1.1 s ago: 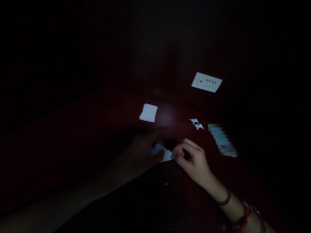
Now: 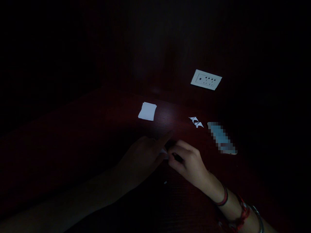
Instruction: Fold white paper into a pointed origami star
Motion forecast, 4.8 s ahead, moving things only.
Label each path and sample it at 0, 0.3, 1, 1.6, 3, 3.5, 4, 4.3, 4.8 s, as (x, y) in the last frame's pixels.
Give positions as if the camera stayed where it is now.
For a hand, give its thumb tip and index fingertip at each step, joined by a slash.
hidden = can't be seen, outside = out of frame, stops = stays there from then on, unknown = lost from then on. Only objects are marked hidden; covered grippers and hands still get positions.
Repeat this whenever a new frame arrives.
white folded paper triangle: (163, 152) (162, 152) (159, 150) (162, 152) (159, 151) (162, 153) (158, 143) (160, 135) (160, 140)
left hand: (164, 152)/(173, 133) (164, 152)/(173, 132) (160, 148)/(165, 127) (165, 153)/(172, 133) (162, 150)/(167, 128) (159, 151)/(165, 149) (156, 144)/(167, 125) (164, 145)/(155, 119) (163, 140)/(152, 110)
right hand: (171, 157)/(170, 161) (173, 156)/(170, 158) (176, 153)/(176, 157) (173, 156)/(170, 158) (173, 155)/(169, 151) (172, 155)/(169, 158) (171, 156)/(168, 159) (173, 152)/(169, 153) (176, 149)/(172, 152)

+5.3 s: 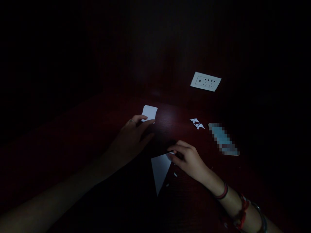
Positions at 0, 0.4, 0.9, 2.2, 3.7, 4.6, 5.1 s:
white folded paper triangle: (161, 170) (156, 153) (153, 153) (152, 153) (151, 153) stops
left hand: (154, 136)/(156, 123) (151, 168)/(160, 158) (154, 169)/(163, 160) (153, 171)/(162, 159) (151, 172)/(161, 161) (150, 171)/(160, 160) (152, 173)/(160, 160)
right hand: (172, 155)/(167, 151) (176, 155)/(171, 155) (168, 159)/(165, 160) (168, 160)/(168, 162) (164, 162)/(166, 161) (174, 166)/(173, 165) (167, 161)/(169, 164)

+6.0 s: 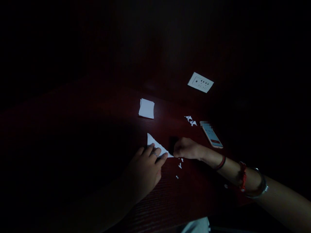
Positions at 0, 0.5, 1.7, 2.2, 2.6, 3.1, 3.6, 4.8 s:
right hand: (176, 155)/(176, 157) (178, 156)/(176, 157) (172, 158)/(175, 157) (183, 158)/(183, 159) (175, 150)/(175, 151) (171, 151)/(171, 155) (169, 152)/(170, 155) (174, 142)/(168, 140)

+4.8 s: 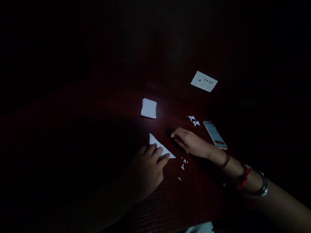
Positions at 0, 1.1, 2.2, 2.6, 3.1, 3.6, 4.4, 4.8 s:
white folded paper triangle: (158, 148) (167, 142) (168, 133) (172, 133) (179, 136) (179, 136) (175, 136) (171, 131)
bunch of tiny white paper scraps: (184, 164) (192, 158) (217, 147) stops
left hand: (163, 167)/(171, 156) (164, 149)/(168, 138) (166, 137)/(174, 131) (170, 136)/(175, 129) (179, 140)/(182, 133) (161, 127)/(162, 122) (168, 134)/(167, 135) (165, 130)/(166, 131)
right hand: (176, 142)/(170, 139) (189, 161)/(195, 137) (226, 132)/(228, 125) (209, 146)/(211, 131) (216, 143)/(221, 128) (192, 136)/(191, 124) (179, 129)/(177, 128) (178, 134)/(175, 133)

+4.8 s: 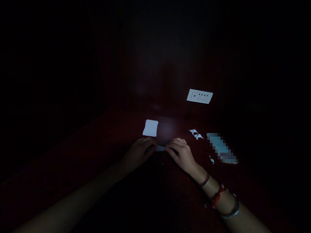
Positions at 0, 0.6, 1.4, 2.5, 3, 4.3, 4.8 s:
white folded paper triangle: (161, 148) (161, 153) (172, 147) (167, 151) (167, 161) (168, 152) (155, 134)
left hand: (155, 147)/(157, 148) (159, 152)/(161, 152) (149, 140)/(150, 143) (150, 146)/(150, 148) (157, 166)/(163, 160) (162, 160)/(162, 159) (149, 140)/(147, 139)
right hand: (167, 150)/(165, 149) (165, 153)/(164, 154) (180, 141)/(179, 144) (177, 144)/(174, 145) (169, 154)/(166, 149) (199, 169)/(194, 158) (163, 180)/(159, 164)

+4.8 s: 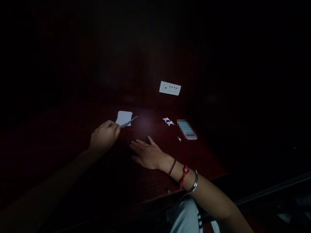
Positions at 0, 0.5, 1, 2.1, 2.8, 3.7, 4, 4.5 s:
white folded paper triangle: (127, 122) (148, 135) (150, 138) (132, 129) (136, 135) (135, 140) stops
left hand: (121, 128)/(119, 128) (138, 141)/(139, 141) (140, 141)/(142, 139) (124, 135)/(129, 133) (128, 136)/(131, 137) (129, 142)/(134, 141) (127, 144)/(135, 141) (128, 144)/(135, 140)
right hand: (135, 157)/(132, 146) (180, 142)/(177, 135) (166, 137)/(161, 132) (140, 132)/(140, 125) (141, 133)/(140, 127) (141, 140)/(137, 136) (141, 140)/(136, 140) (141, 141)/(137, 142)

